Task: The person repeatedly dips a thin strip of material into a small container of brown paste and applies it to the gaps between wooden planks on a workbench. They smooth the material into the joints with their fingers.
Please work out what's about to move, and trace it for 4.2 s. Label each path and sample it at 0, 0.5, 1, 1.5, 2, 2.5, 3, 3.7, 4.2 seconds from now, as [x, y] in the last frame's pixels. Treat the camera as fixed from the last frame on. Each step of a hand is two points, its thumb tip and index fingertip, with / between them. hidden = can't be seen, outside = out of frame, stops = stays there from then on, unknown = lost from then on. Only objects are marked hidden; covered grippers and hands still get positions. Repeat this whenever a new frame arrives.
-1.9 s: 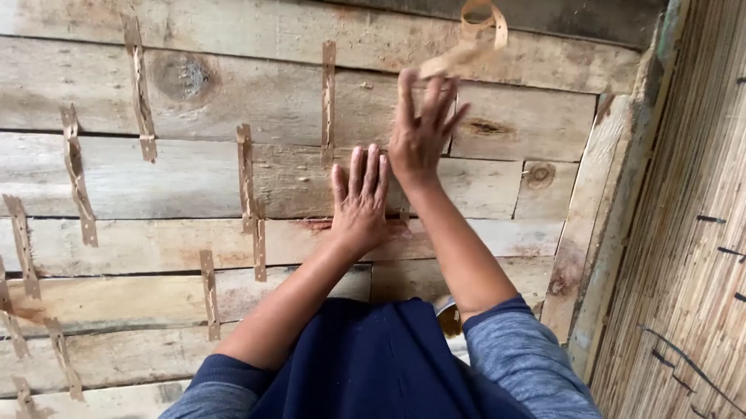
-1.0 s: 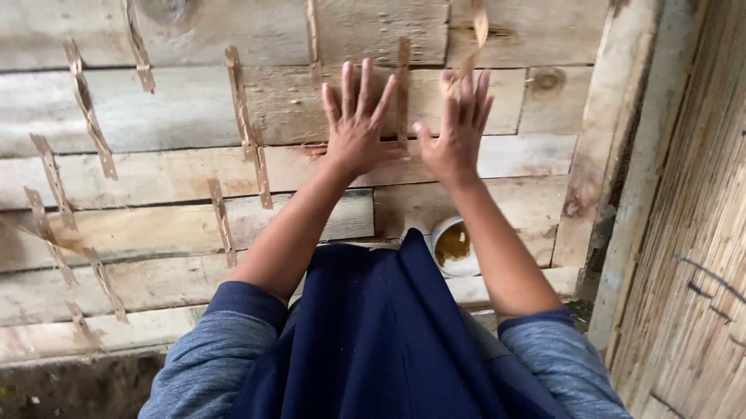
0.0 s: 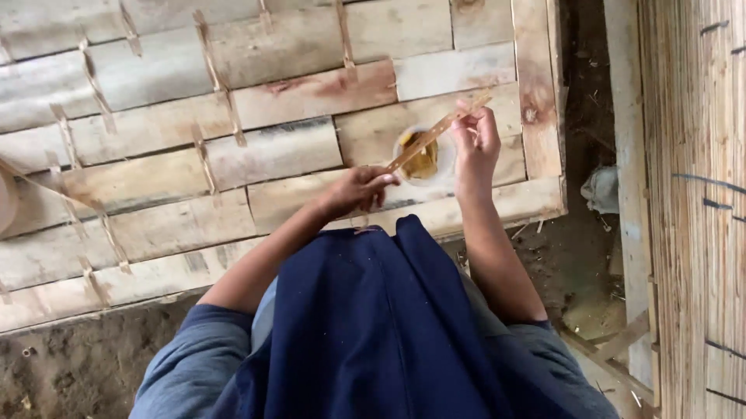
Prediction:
brown perforated tape strip: [434, 133] [452, 144] [436, 134] [398, 152] [414, 40] [377, 10] outside outside [375, 16]
left hand: [391, 179]/[398, 175] [401, 179]/[403, 194] [400, 174]/[405, 186] [371, 139]/[391, 160] [427, 123]/[414, 110] outside outside outside outside
right hand: [455, 122]/[458, 108] [499, 136]/[506, 112] [418, 186]/[405, 157] [417, 192]/[406, 155] [421, 41]/[416, 35] [384, 23]/[381, 34] [377, 2]/[376, 9] stops

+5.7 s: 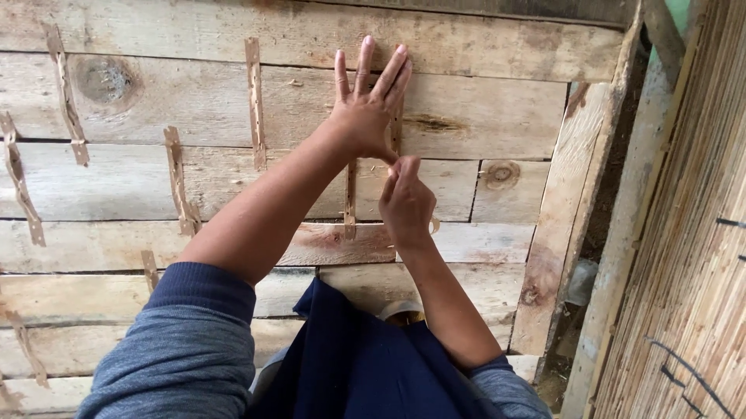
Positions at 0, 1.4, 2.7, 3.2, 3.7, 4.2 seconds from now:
brown perforated tape strip: [429, 219] outside [450, 107] [442, 296] [410, 345] [414, 345]
left hand: [404, 177]/[410, 64] [403, 167]/[391, 58] [413, 147]/[408, 65] [439, 308]/[450, 267] [385, 354]/[385, 349] [384, 367]/[384, 366]
right hand: [396, 169]/[398, 170] [394, 25]/[451, 13] [382, 186]/[423, 126] [441, 313]/[453, 293] [443, 346]/[446, 331] [477, 342]/[487, 326]

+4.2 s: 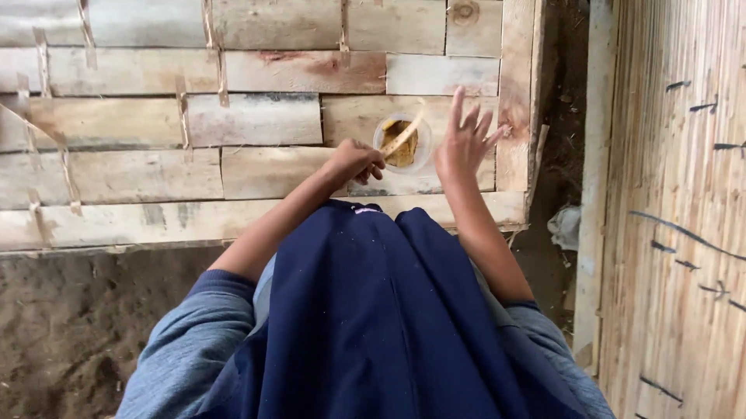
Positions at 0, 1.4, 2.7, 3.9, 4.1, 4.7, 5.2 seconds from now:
brown perforated tape strip: [404, 135] [384, 153] [434, 130] [388, 95] [387, 94] [386, 92] [388, 100]
left hand: [381, 160]/[381, 166] [379, 139]/[347, 143] [401, 179]/[431, 161] [384, 51]/[379, 45] [387, 49]/[380, 42] [384, 28]/[387, 13] [386, 73]/[394, 48]
right hand: [459, 140]/[460, 88] [402, 169]/[404, 177] [439, 118]/[430, 128] [389, 93]/[381, 105] stops

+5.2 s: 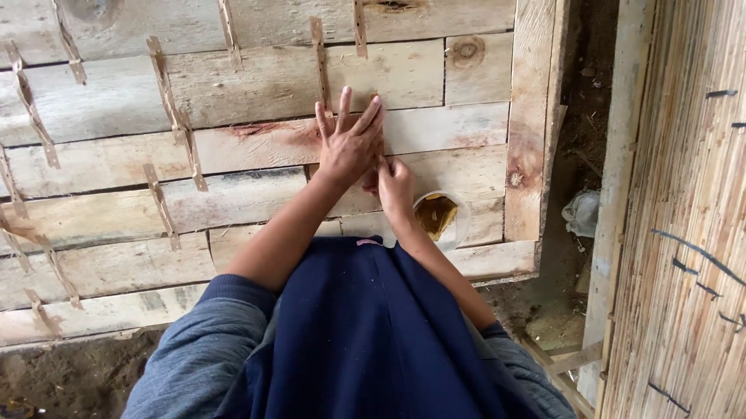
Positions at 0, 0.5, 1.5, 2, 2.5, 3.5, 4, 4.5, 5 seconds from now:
brown perforated tape strip: [382, 169] [381, 177] [397, 140] [407, 77] [409, 87] [406, 115] [361, 66] [368, 49] [384, 39]
left hand: [378, 137]/[386, 109] [387, 151]/[386, 109] [380, 169]/[381, 107] [384, 168]/[370, 99] [388, 166]/[371, 97] [378, 141]/[370, 94] [360, 136]/[344, 95] [357, 141]/[344, 94] [351, 144]/[344, 95]
right hand: [378, 159]/[370, 170] [374, 167]/[371, 183] [392, 139]/[395, 139] [372, 98]/[404, 80] [379, 115]/[405, 89] [378, 143]/[400, 117] [355, 81]/[358, 65] [370, 43]/[381, 22] [387, 49]/[387, 55]

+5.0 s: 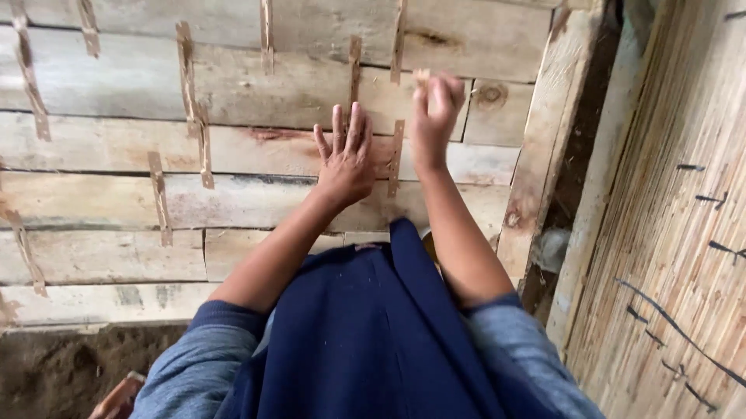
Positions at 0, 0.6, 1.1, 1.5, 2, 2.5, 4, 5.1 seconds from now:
brown perforated tape strip: [422, 78] [394, 199] [432, 222] [460, 173] [522, 126] [538, 247] [508, 281] hidden
left hand: [366, 166]/[368, 119] [392, 218]/[375, 166] [433, 231]/[415, 176] [450, 179]/[430, 141] [440, 157]/[451, 143] [424, 281]/[436, 276] [471, 293]/[507, 277] [477, 338]/[489, 321]
right hand: [423, 88]/[422, 94] [404, 200]/[410, 178] [432, 223]/[434, 211] [471, 174]/[472, 175] [519, 131]/[529, 130] [527, 255]/[540, 254] [510, 281]/[516, 283] [536, 284]/[549, 278]

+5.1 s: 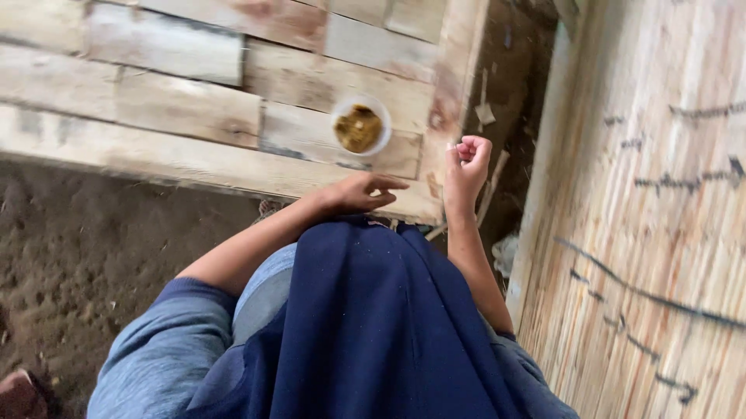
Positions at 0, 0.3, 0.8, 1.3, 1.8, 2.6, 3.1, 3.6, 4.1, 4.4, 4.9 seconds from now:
left hand: [393, 200]/[407, 187] [308, 163]/[317, 150] [132, 119]/[140, 109] [1, 63]/[11, 47] outside outside outside outside outside outside outside
right hand: [455, 146]/[466, 139] [339, 111]/[348, 106] [86, 98]/[90, 87] outside outside outside outside outside outside outside outside

